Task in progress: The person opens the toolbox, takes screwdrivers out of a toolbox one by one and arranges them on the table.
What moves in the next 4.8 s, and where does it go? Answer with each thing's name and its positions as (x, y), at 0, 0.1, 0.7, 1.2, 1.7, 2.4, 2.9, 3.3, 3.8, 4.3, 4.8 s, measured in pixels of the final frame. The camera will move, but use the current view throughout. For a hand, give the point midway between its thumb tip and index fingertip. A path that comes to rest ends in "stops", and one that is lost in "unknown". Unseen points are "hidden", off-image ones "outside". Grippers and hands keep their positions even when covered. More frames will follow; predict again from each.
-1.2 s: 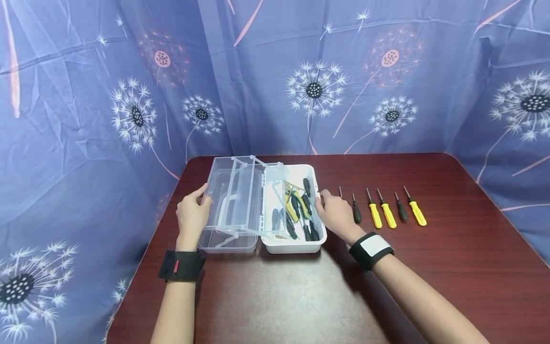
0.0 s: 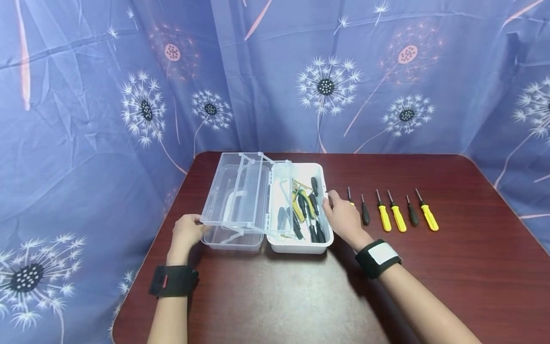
white plastic toolbox with clear lid: (282, 206) (282, 206) (284, 203) (286, 200) (289, 200) (294, 200) (297, 199) (299, 201) stops
left hand: (210, 224) (208, 221) (215, 192) (233, 181) (247, 179) (260, 170) (277, 170) (292, 172) (304, 177) stops
right hand: (329, 198) (329, 198) (328, 196) (328, 197) (329, 197) (329, 197) (333, 201) (334, 207) (335, 214) (338, 211) (328, 197)

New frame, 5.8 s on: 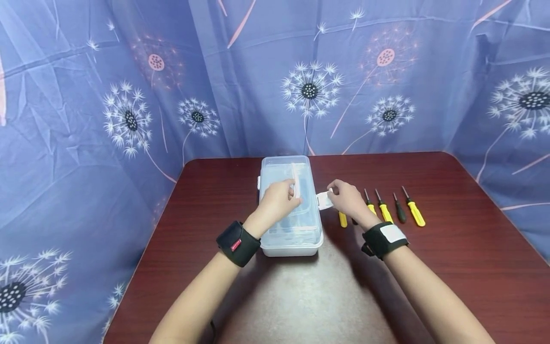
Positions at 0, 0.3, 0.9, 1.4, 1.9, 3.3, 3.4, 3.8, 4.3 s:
left hand: (302, 191) (306, 204) (305, 206) (270, 191) stops
right hand: (332, 191) (332, 190) (328, 187) (321, 187) (320, 191) (322, 196) (322, 196) (322, 201) (322, 202)

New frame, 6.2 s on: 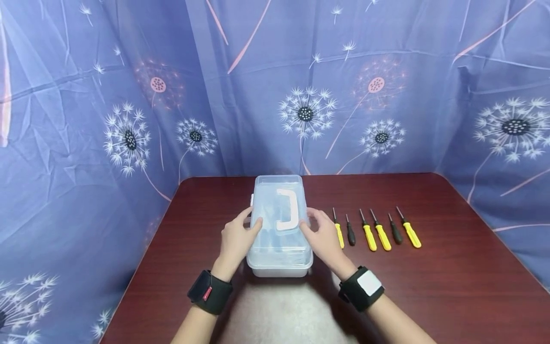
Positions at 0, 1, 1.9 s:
white plastic toolbox with clear lid: (280, 225) (241, 214) (218, 207)
left hand: (260, 212) (220, 201) (198, 194)
right hand: (305, 215) (264, 204) (241, 196)

